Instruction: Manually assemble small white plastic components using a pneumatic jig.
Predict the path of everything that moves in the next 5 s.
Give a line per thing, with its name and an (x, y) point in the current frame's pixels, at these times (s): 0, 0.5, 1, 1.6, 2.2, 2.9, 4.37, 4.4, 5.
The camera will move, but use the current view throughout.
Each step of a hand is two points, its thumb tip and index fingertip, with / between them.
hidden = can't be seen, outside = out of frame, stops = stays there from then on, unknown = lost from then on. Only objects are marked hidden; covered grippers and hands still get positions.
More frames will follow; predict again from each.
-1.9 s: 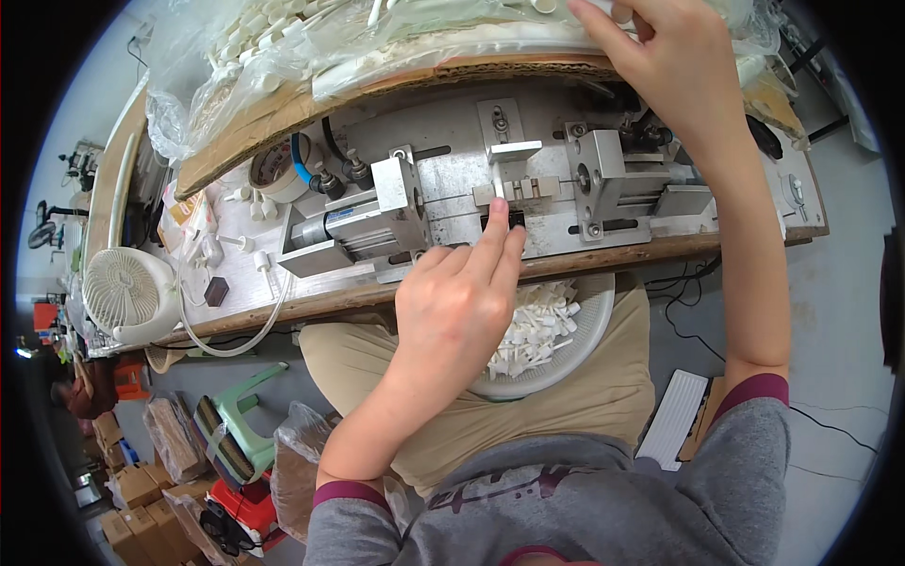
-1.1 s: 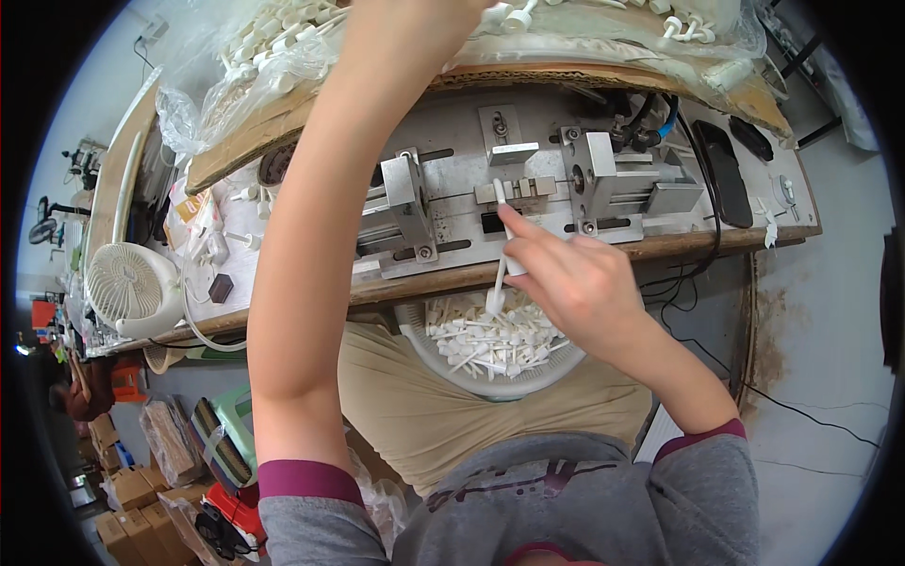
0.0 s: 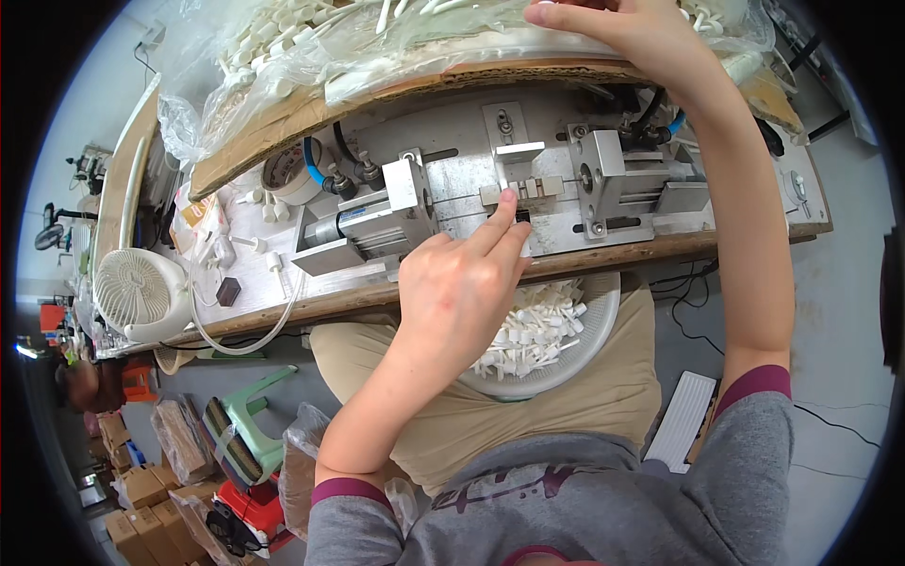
white plastic applicator cap: (505, 188) (510, 245) hidden hidden hidden hidden hidden hidden hidden
white plastic applicator cap: hidden (526, 235) (504, 187) hidden hidden hidden hidden hidden hidden
white plastic applicator cap: hidden hidden (495, 10) (506, 192) (504, 173) (510, 224) hidden hidden hidden
white plastic applicator cap: hidden hidden outside outside outside (639, 138) (565, 139) (555, 167) (503, 181)
left hand: (516, 263)/(516, 230) outside (501, 26)/outside (519, 273)/(520, 245) (549, 276)/(522, 214) (515, 271)/(517, 237) (525, 253)/(520, 218) (523, 249)/(519, 212) (481, 35)/(496, 1)
right hand: (544, 23)/(548, 15) (545, 276)/(539, 248) (523, 269)/(520, 226) (510, 4)/outside outside (619, 115)/(592, 154) (570, 175)/(569, 132) (567, 206)/(569, 170) (520, 257)/(523, 236)

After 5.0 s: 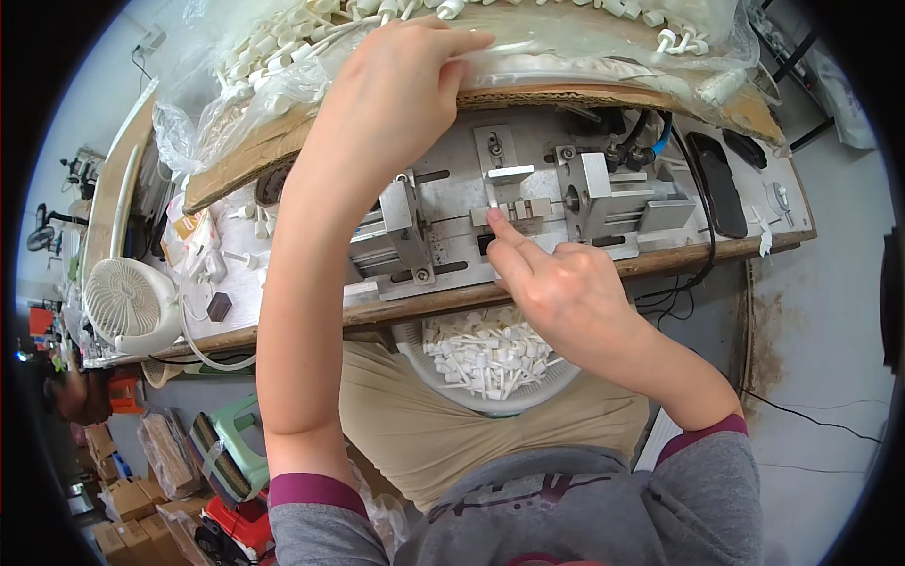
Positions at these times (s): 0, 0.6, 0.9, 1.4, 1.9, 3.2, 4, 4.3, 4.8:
white plastic applicator cap: (491, 51) (461, 250) (466, 284) (482, 281) (491, 215) hidden hidden hidden hidden
white plastic applicator cap: hidden hidden hidden hidden hidden (578, 26) (548, 225) (495, 213) (502, 259)
left hand: (476, 60)/(491, 26) (474, 312)/(479, 255) (474, 334)/(480, 289) (491, 330)/(495, 289) (508, 288)/(503, 262) (509, 301)/(504, 264) (468, 133)/(473, 108) (516, 40)/(495, 21) (472, 229)/(477, 170)
right hand: (508, 276)/(512, 256) outside outside outside (489, 43)/(454, 1) (584, 52)/(570, 10) (555, 272)/(558, 235) (530, 288)/(516, 264) (517, 269)/(514, 233)

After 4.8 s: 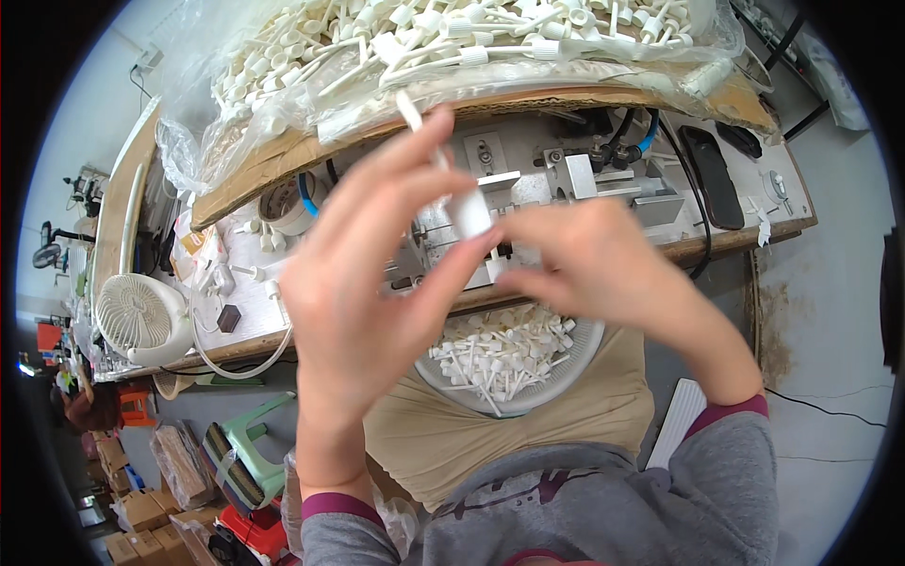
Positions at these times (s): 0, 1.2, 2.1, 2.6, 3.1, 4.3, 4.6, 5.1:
white plastic applicator cap: (452, 181) (484, 316) hidden hidden hidden hidden hidden hidden
white plastic applicator cap: hidden (462, 61) (491, 220) (496, 254) hidden hidden hidden hidden
white plastic applicator cap: hidden hidden (495, 60) (521, 109) (492, 262) hidden hidden hidden
white plastic applicator cap: hidden hidden hidden hidden hidden (537, 271) (538, 281) (581, 224)
white plastic applicator cap: hidden hidden hidden hidden hidden (510, 258) (536, 244) (533, 304)
white plastic applicator cap: hidden hidden hidden hidden hidden (451, 233) (473, 248) (529, 317)
left hand: (460, 236)/(459, 181) (484, 60)/(445, 58) (503, 296)/(501, 271) (505, 283)/(499, 239) (499, 299)/(500, 263) (441, 229)/(525, 186) (467, 250)/(524, 219) (489, 265)/(545, 257)
right hand: (510, 271)/(505, 238) (524, 295)/(513, 273) (506, 62)/(495, 34) (517, 111)/(510, 98) (585, 15)/outside (500, 262)/(483, 223) (507, 291)/(494, 255) (563, 229)/(531, 199)

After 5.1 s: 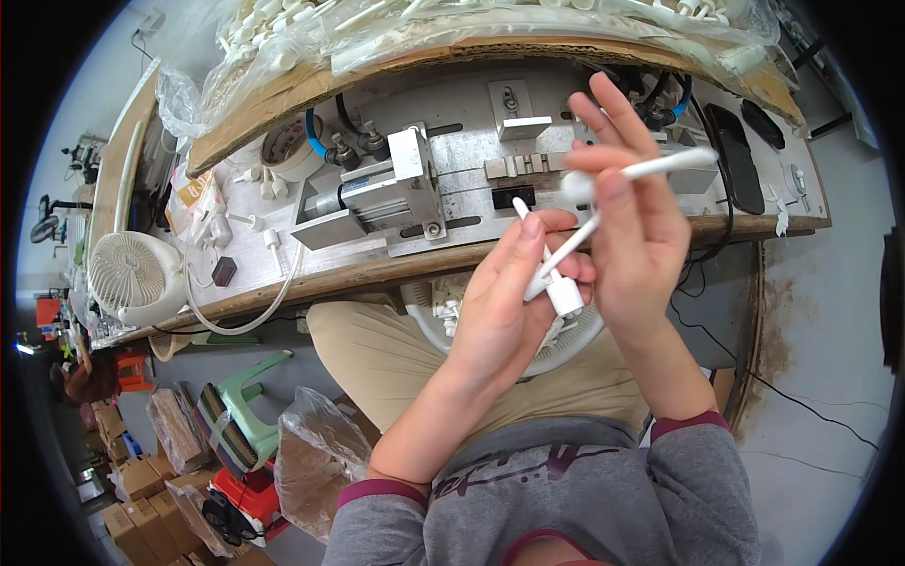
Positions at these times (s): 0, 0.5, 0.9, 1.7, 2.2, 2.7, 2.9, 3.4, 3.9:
white plastic applicator cap: (622, 174) (514, 178) (509, 161) hidden hidden hidden hidden hidden hidden
white plastic applicator cap: (559, 259) (433, 237) (430, 269) (483, 271) (447, 252) (471, 239) (461, 254) (505, 213) (508, 163)
white plastic applicator cap: (553, 273) (404, 237) (394, 235) (510, 217) (517, 226) (511, 164) (508, 156) (515, 189) hidden
left hand: (514, 213)/(573, 211) (407, 238)/(449, 254) (381, 236)/(438, 270) (453, 233)/(508, 260) (476, 246)/(484, 225) (487, 290)/(457, 216) (493, 303)/(459, 246) (508, 255)/(505, 219) (520, 240)/(519, 211)
right hand: (603, 177)/(568, 142) (513, 239)/(508, 210) (536, 234)/(524, 207) (505, 317)/(503, 282) (526, 270)/(535, 239) (535, 246)/(535, 229) (535, 238)/(534, 221) outside (592, 18)/outside

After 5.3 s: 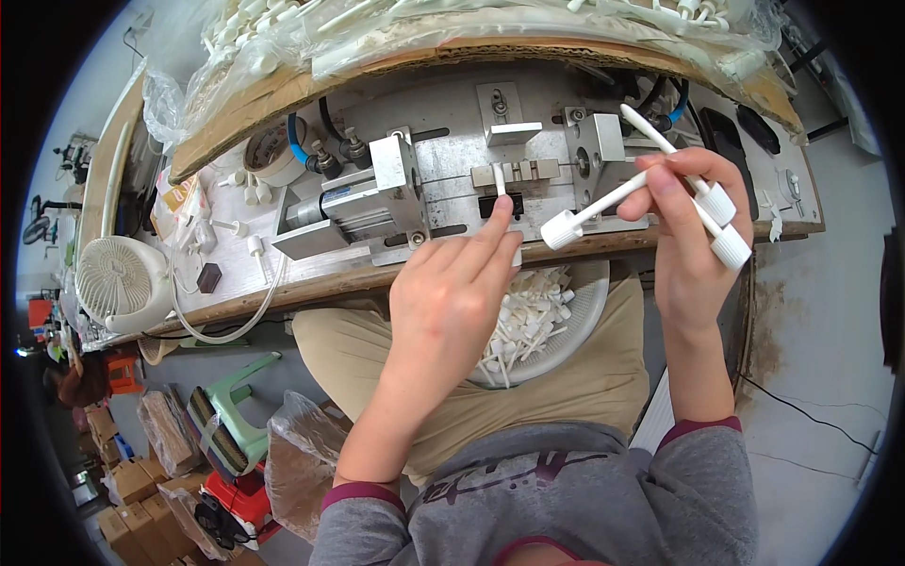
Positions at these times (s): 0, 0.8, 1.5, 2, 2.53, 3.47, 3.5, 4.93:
white plastic applicator cap: (587, 215) (564, 268) (498, 178) hidden hidden hidden hidden hidden
white plastic applicator cap: (690, 177) (657, 194) (629, 242) (503, 225) (497, 168) hidden hidden hidden
white plastic applicator cap: (718, 235) (697, 242) (645, 313) (650, 274) (593, 220) (488, 205) (488, 205) hidden
left hand: (507, 268)/(518, 233) (534, 323)/(555, 280) (532, 264)/(526, 217) (515, 268)/(516, 229) (514, 247)/(513, 215) outside outside (478, 449)/(441, 349)
right hand: (657, 179)/(662, 153) (634, 195)/(632, 166) (603, 253)/(617, 222) (573, 311)/(616, 211) (569, 263)/(594, 225) (535, 373)/(546, 323) (563, 480)/(595, 422) unknown

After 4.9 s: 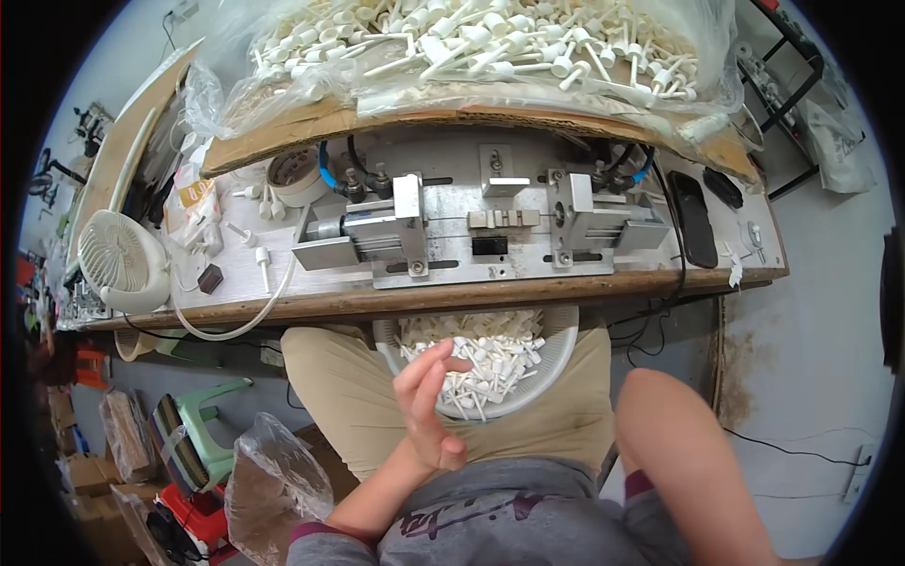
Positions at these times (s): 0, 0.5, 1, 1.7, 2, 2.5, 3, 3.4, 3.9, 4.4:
white plastic applicator cap: hidden hidden (474, 40) (482, 239) (485, 219) (488, 213) hidden hidden hidden hidden
white plastic applicator cap: hidden hidden hidden hidden (489, 66) (577, 95) (554, 228) (504, 230) (502, 202) (492, 221)
white plastic applicator caps: hidden hidden hidden hidden (508, 51) (626, 92) (591, 245) (614, 230) (614, 236) (571, 261)
left hand: (458, 453)/(432, 357) (472, 362)/(452, 308) (478, 47)/(460, 31) (487, 283)/(490, 247) (488, 287)/(492, 260) (496, 284)/(497, 260) (543, 293)/(532, 233) (518, 281)/(510, 252) (509, 272)/(504, 257) (523, 294)/(516, 244)

